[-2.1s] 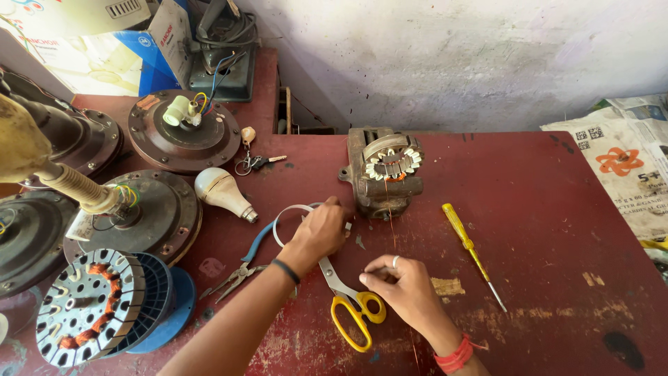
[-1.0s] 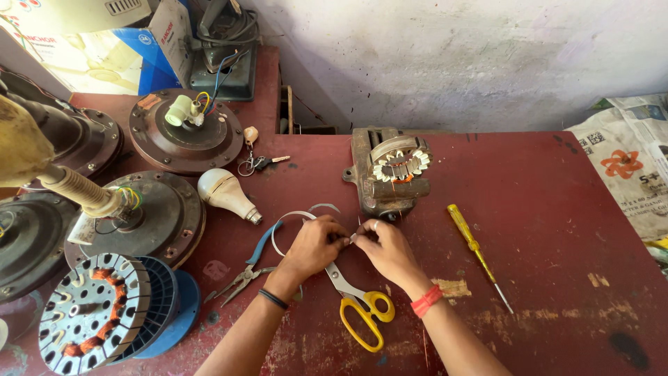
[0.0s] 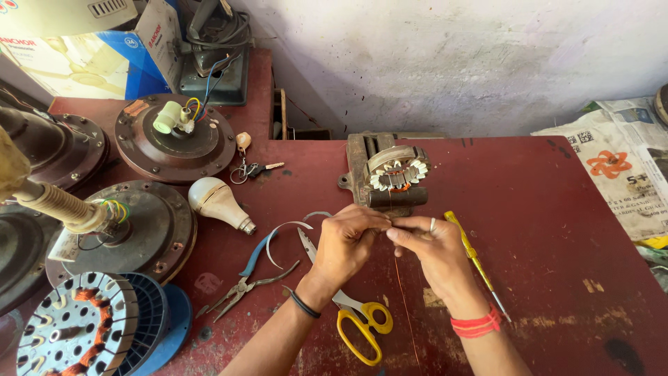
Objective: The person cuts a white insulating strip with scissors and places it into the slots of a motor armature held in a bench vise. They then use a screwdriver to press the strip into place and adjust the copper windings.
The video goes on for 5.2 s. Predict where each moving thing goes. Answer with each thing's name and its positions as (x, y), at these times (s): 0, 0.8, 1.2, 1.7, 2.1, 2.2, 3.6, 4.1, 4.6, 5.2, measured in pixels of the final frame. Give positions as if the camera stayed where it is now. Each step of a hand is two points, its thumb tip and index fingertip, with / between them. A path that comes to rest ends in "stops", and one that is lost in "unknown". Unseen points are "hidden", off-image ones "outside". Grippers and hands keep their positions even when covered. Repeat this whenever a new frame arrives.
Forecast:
small white insulating strip piece: (388, 223) (386, 230) (383, 231) (375, 228) (377, 227) (377, 228) (395, 213) (410, 190) (408, 186) (406, 186)
left hand: (376, 228)/(386, 223) (384, 236)/(388, 222) (378, 236)/(379, 228) (369, 230)/(370, 225) (372, 233)/(372, 223) (374, 233)/(374, 220) (367, 230)/(359, 207) (399, 195)/(378, 147) (401, 191)/(391, 166) (399, 190)/(390, 170)
right hand: (393, 234)/(389, 226) (394, 239)/(391, 231) (389, 239)/(386, 229) (382, 233)/(380, 220) (386, 233)/(383, 220) (386, 233)/(384, 221) (403, 218)/(403, 209) (414, 198)/(419, 191) (411, 194)/(417, 191) (405, 190)/(410, 188)

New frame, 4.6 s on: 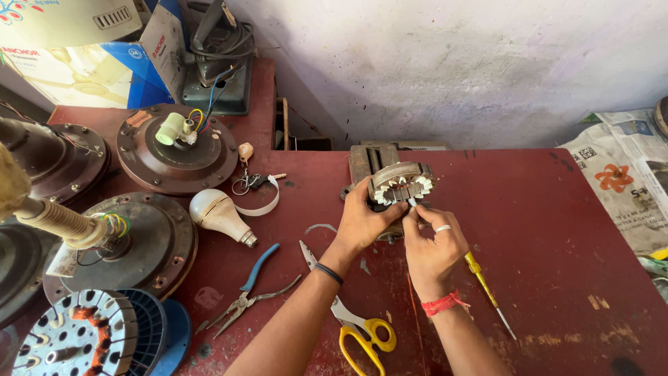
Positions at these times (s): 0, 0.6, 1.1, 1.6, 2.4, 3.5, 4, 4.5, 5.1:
left hand: (405, 207)/(394, 180) (402, 205)/(393, 185) (403, 204)/(393, 184) (402, 205)/(394, 183) (404, 210)/(395, 183) (405, 210)/(400, 187) (405, 209)/(397, 186) (407, 209)/(399, 182) (349, 282)/(350, 258)
right hand: (415, 210)/(421, 207) (409, 206)/(414, 205) (417, 210)/(423, 203) (416, 205)/(422, 202) (417, 205)/(424, 200) (415, 206)/(423, 200) (417, 205)/(425, 202) (415, 204)/(424, 201) (423, 268)/(424, 264)

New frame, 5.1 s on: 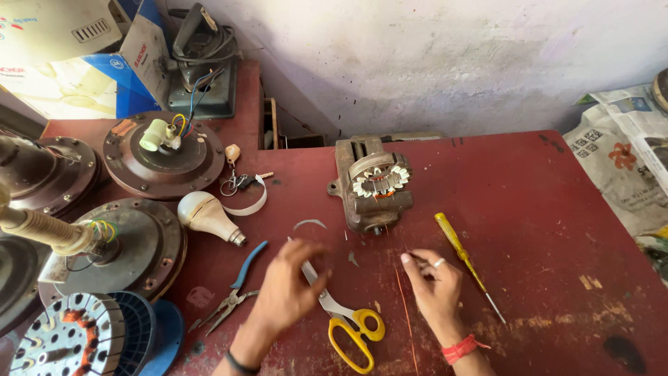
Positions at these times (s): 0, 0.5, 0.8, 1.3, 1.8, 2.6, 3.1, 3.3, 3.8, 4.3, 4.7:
thin copper winding wire: (402, 292) (380, 266) (394, 263) (378, 205) stops
left hand: (327, 275)/(327, 252) (397, 326)/(392, 310) (420, 328)/(415, 316) (378, 223)/(388, 238) (380, 211)/(376, 225) (371, 197)/(373, 220) (365, 199)/(371, 215) (364, 196)/(363, 204) (371, 195)/(370, 208) (374, 198)/(377, 212) (373, 199)/(370, 204)
right hand: (405, 258)/(407, 254) (388, 293)/(384, 293) (397, 263)/(391, 235) (399, 227)/(395, 215) (400, 200)/(401, 190) (393, 203)/(397, 193) (392, 205)/(392, 191) (391, 205)/(394, 193) (385, 211)/(392, 200) (387, 205)/(389, 194) (389, 201)/(399, 190)

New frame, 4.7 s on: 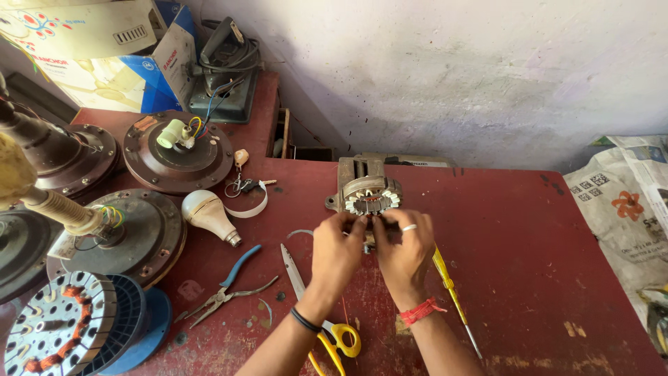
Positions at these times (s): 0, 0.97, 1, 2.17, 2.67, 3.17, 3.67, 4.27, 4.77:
thin copper winding wire: (368, 217) (362, 214) (362, 214) (359, 219) (357, 222) (356, 217) (353, 217) (339, 248) (339, 248)
left hand: (361, 216)/(360, 221) (363, 213)/(361, 226) (363, 213)/(360, 226) (357, 227)/(358, 244) (359, 227)/(357, 238) (358, 220)/(356, 238) (358, 217)/(357, 238) (343, 219)/(342, 172) (349, 208)/(367, 186)
right hand: (377, 219)/(386, 210) (381, 223)/(370, 203) (381, 223)/(369, 202) (375, 215)/(369, 192) (377, 214)/(372, 193) (375, 214)/(372, 197) (375, 216)/(372, 196) (373, 215)/(383, 184) (374, 211)/(395, 186)

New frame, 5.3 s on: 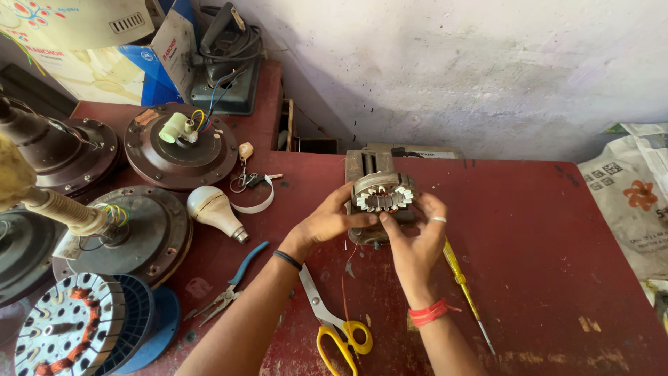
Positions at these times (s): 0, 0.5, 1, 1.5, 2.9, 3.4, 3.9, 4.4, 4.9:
thin copper winding wire: (349, 259) (352, 256) (352, 257) (362, 251) (374, 252) (363, 241) (371, 218) (370, 218) (365, 290)
left hand: (373, 220)/(378, 187) (376, 213)/(375, 191) (376, 217)/(373, 193) (384, 218)/(375, 191) (369, 219)/(372, 192) (363, 218)/(372, 191) (345, 214)/(370, 189) (351, 178)/(359, 184) (363, 185)/(363, 189)
right hand: (385, 215)/(420, 195) (367, 245)/(375, 236) (356, 252)/(355, 246) (365, 254)/(370, 238) (378, 260)/(378, 248) (364, 244)/(375, 229) (375, 220)/(377, 211) (371, 220)/(373, 212) (370, 222)/(371, 212)

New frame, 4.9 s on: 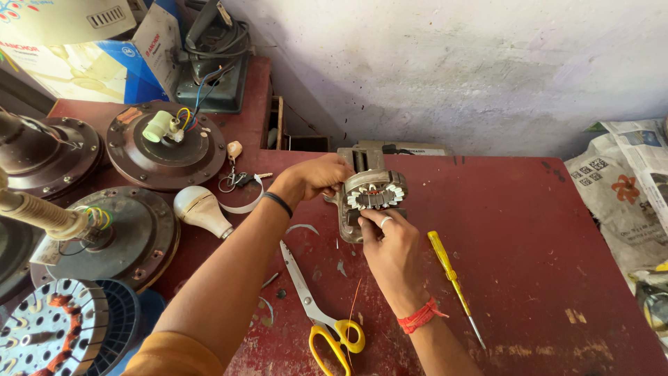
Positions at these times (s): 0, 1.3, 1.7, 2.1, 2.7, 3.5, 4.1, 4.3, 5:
thin copper winding wire: (358, 287) (353, 291) (351, 291) (349, 290) (346, 292) (362, 267) stops
left hand: (354, 183)/(354, 186) (361, 188)/(371, 191) (369, 189)/(374, 189) (370, 190)/(374, 190) (367, 188)/(375, 186) (363, 223)/(358, 177) (381, 210)/(369, 184) stops
right hand: (362, 219)/(363, 209) (365, 230)/(373, 209) (365, 228)/(376, 209) (379, 210)/(385, 216) (379, 213)/(385, 220) (383, 212)/(417, 195) (387, 207)/(394, 177) (387, 205)/(392, 182) (386, 209)/(395, 176)

